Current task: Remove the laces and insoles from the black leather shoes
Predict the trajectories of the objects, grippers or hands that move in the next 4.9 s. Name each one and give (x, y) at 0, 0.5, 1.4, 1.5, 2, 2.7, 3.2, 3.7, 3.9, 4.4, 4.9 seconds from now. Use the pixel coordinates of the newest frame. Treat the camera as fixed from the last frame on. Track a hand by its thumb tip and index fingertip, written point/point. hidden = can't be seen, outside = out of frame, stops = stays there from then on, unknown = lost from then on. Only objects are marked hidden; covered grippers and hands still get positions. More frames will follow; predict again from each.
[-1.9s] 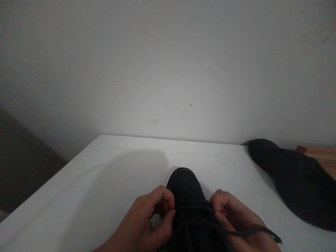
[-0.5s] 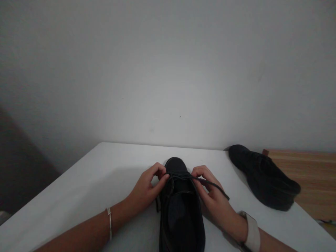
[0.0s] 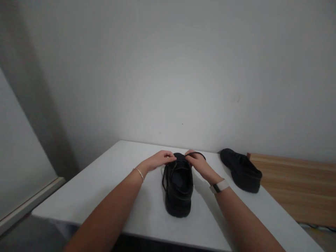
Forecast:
black shoelace: (180, 160) (183, 160) (185, 158) (184, 157) (177, 158) (177, 159) (179, 157) (180, 154) (181, 154) (181, 148) (192, 126)
left hand: (178, 159)/(174, 162) (174, 160)/(170, 165) (160, 154)/(166, 153) (157, 151)/(164, 149) (150, 150)/(153, 141) (169, 159)/(167, 149) (175, 161)/(172, 149) (173, 155)/(169, 146) (171, 154)/(169, 144) (162, 147)/(163, 152) (161, 127)/(161, 133)
right hand: (185, 157)/(185, 159) (191, 156)/(192, 156) (212, 155)/(211, 148) (213, 156)/(212, 147) (198, 158)/(193, 154) (186, 161)/(186, 162) (187, 159)/(188, 155) (188, 156)/(188, 154) (191, 158)/(189, 153) (202, 154)/(202, 152) (232, 132)/(229, 129)

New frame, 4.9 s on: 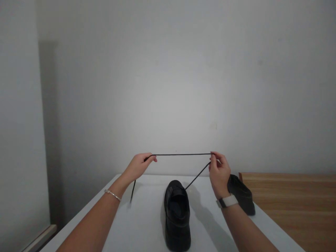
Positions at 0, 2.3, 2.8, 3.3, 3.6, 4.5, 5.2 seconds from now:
black leather shoe: (177, 216) (177, 216) (177, 216) (177, 216) (177, 216) (177, 216) (170, 219)
black shoelace: (181, 154) (112, 218) (116, 226) stops
gray insole: hidden hidden hidden hidden (172, 195) (132, 173) (103, 227)
left hand: (157, 158)/(157, 163) (104, 226)/(101, 217) (103, 230)/(102, 213) (103, 230)/(103, 217) (102, 229)/(102, 216) (95, 221)/(90, 205) (111, 234)/(115, 221)
right hand: (211, 156)/(210, 153) (181, 210)/(176, 218) (183, 218)/(177, 218) (179, 205)/(176, 210) (181, 191)/(176, 191) (126, 188)/(123, 178) (161, 218)/(164, 199)

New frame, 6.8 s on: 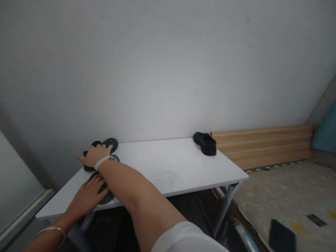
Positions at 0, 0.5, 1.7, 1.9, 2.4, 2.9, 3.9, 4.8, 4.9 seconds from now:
black leather shoe: (205, 143) (203, 143) (163, 166) (163, 166) (165, 170) stops
right hand: (80, 157)/(92, 151) (199, 140)/(203, 135) (159, 177)/(165, 182) (160, 175)/(166, 179) (168, 164)/(171, 158) (173, 142)/(173, 146) (167, 152)/(170, 150) (163, 152)/(159, 156) (164, 149)/(161, 153)

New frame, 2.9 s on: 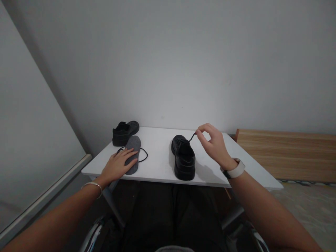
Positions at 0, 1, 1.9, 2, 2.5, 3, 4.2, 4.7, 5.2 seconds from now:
right hand: (198, 132)/(197, 136) (188, 141)/(191, 140) (183, 141)/(179, 144) (184, 138)/(181, 141) (197, 119)/(191, 119) (188, 140)/(190, 142) (180, 138)/(178, 138) (183, 140)/(179, 140) (187, 119)/(185, 119)

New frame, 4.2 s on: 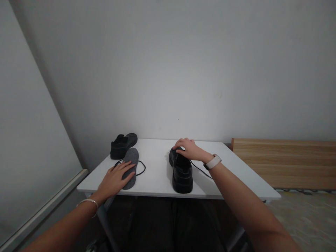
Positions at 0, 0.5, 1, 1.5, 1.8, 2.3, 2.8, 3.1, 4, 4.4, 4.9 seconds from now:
black shoelace: (184, 155) (180, 153) (183, 148) (185, 155) (185, 157) (185, 154) (182, 141) (183, 146) (184, 153) (179, 151) (182, 141)
right hand: (177, 149)/(175, 149) (179, 151)/(176, 151) (183, 132)/(181, 131) (184, 151)/(184, 151) (183, 148)/(184, 153) (184, 152)/(186, 153) (200, 120)/(196, 123) (193, 126)/(193, 128) (175, 142)/(176, 142) (173, 149)/(173, 145) (181, 127)/(185, 121)

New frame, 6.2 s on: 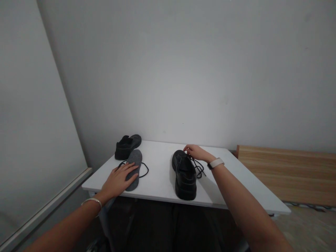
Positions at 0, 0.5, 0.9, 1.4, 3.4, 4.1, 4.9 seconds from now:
black shoelace: (195, 163) (197, 167) (197, 167) (194, 163) (112, 119) (127, 116) (134, 173)
right hand: (186, 151)/(184, 154) (186, 158)/(185, 158) (184, 154)/(187, 159) (185, 149)/(185, 151) (101, 74)/(105, 81) (125, 76)/(126, 80) (141, 157)/(138, 157)

